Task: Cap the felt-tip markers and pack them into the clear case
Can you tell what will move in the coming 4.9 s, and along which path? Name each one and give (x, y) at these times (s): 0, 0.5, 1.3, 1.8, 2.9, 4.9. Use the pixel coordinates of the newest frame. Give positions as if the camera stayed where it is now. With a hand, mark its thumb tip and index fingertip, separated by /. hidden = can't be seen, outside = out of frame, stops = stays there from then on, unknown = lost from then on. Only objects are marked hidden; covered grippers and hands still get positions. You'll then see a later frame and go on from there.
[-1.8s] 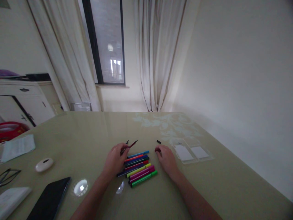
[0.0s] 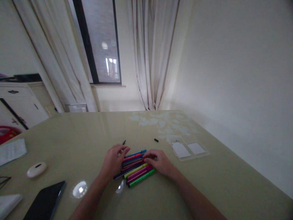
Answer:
black marker: (124, 143) (121, 145) (136, 149) (138, 151) hidden hidden
black marker cap: (156, 141) (155, 141) (152, 145) (150, 149) hidden hidden
clear plastic case: (189, 149) (189, 149) (189, 149) (189, 149) (189, 149) (156, 157)
left hand: (128, 148)/(128, 151) (118, 147)/(119, 147) (134, 150)/(134, 148) (136, 153)/(137, 150) (123, 145)/(128, 144) unknown
right hand: (144, 160)/(142, 159) (155, 148)/(152, 143) (152, 147)/(151, 145) (150, 151)/(149, 148) (148, 150)/(144, 148) (155, 148)/(155, 148)

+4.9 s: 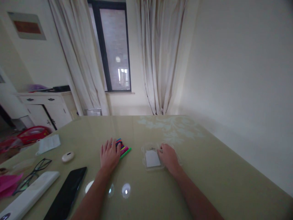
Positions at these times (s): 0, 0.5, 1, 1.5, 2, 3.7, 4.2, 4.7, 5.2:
green marker: hidden (128, 151) (138, 146) (142, 148) (143, 155) (148, 156) stops
black smartphone: (67, 193) (67, 193) (67, 193) (67, 193) (67, 193) hidden (77, 184) (92, 172) (100, 173)
right hand: (160, 149)/(160, 150) (157, 149)/(157, 150) (141, 141)/(141, 139) (142, 143)/(143, 140) (143, 148)/(143, 147) (146, 151)/(145, 149) (148, 150)/(146, 149) (112, 158)/(113, 152) (104, 174)/(105, 161)

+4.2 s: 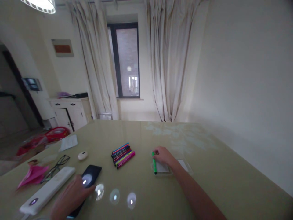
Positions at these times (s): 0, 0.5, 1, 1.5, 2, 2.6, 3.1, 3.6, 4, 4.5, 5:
black smartphone: (87, 183) (101, 173) (108, 175) (108, 175) (111, 175) (110, 174) (111, 174) (110, 175) (112, 176) (108, 177) (107, 177)
left hand: (92, 182)/(85, 184) (103, 160)/(104, 164) (107, 174)/(105, 165) (96, 168)/(104, 163) (98, 171)/(104, 164) (98, 170)/(104, 164) (103, 174)/(108, 163) (103, 186)/(107, 163) (107, 184)/(105, 164) (105, 183)/(99, 166) (105, 180)/(97, 166)
right hand: (154, 158)/(153, 156) (120, 161)/(120, 155) (112, 176)/(113, 163) (114, 171)/(115, 160) (113, 171)/(116, 161) (110, 180)/(114, 161) (115, 172)/(116, 160) unknown

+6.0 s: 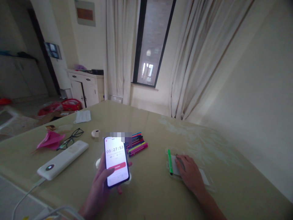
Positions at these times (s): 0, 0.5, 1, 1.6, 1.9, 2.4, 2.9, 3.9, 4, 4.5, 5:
black smartphone: (116, 161) (116, 160) (116, 160) (116, 160) (116, 160) (115, 160) (116, 160) (115, 160) (115, 160) (113, 158) (104, 154)
left hand: (119, 165)/(109, 148) (118, 165)/(108, 147) (118, 165)/(108, 146) (119, 165)/(108, 146) (119, 165)/(108, 146) (119, 165)/(108, 147) (118, 165)/(108, 147) (118, 164)/(109, 147) (118, 164)/(109, 147) (113, 159)/(109, 145) (104, 142)/(105, 145)

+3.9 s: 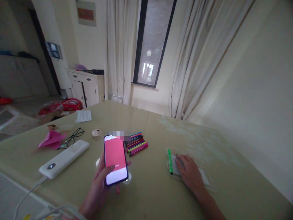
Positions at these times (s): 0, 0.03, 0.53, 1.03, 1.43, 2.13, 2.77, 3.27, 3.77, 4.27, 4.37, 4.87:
magenta marker: (139, 150) (139, 150) (139, 150) (139, 150) (139, 150) (143, 148) (176, 153) (173, 152) (174, 157) (175, 162) stops
black smartphone: (116, 159) (116, 159) (114, 157) (104, 154) (105, 147) stops
left hand: (118, 163)/(109, 146) (118, 163)/(109, 146) (113, 158)/(109, 145) (105, 141)/(105, 145) (104, 136)/(102, 139) (137, 145)/(136, 146) (173, 156)/(171, 156) (170, 160)/(168, 153) (166, 175)/(170, 157) (167, 176)/(171, 168) (168, 176)/(172, 170) (166, 168)/(169, 165)
right hand: (177, 159)/(176, 159) (177, 159)/(176, 159) (176, 159)/(175, 158) (174, 158)/(173, 158) (175, 157)/(173, 158) (175, 158)/(172, 157) (173, 152)/(170, 150) (171, 145)/(170, 143) unknown

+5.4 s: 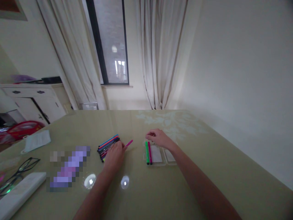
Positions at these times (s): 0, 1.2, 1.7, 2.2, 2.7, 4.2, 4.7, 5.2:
pink marker: (126, 146) (149, 144) (147, 143) (152, 151) (150, 152) stops
yellow marker: (113, 152) (113, 152) (113, 152) (113, 152) (113, 152) (137, 142) (138, 142) (144, 142)
left hand: (126, 146)/(125, 149) (148, 155)/(148, 153) (149, 151)/(150, 152) (149, 165)/(150, 153) (149, 164)/(152, 155) (136, 144)/(135, 146) (139, 146)/(138, 144) (144, 151)/(143, 146)
right hand: (146, 137)/(145, 138) (148, 135)/(149, 134) (143, 133)/(146, 136) (147, 139)/(149, 140) (147, 146)/(148, 145) (137, 140)/(138, 139) (142, 134)/(142, 131) (147, 134)/(143, 130)

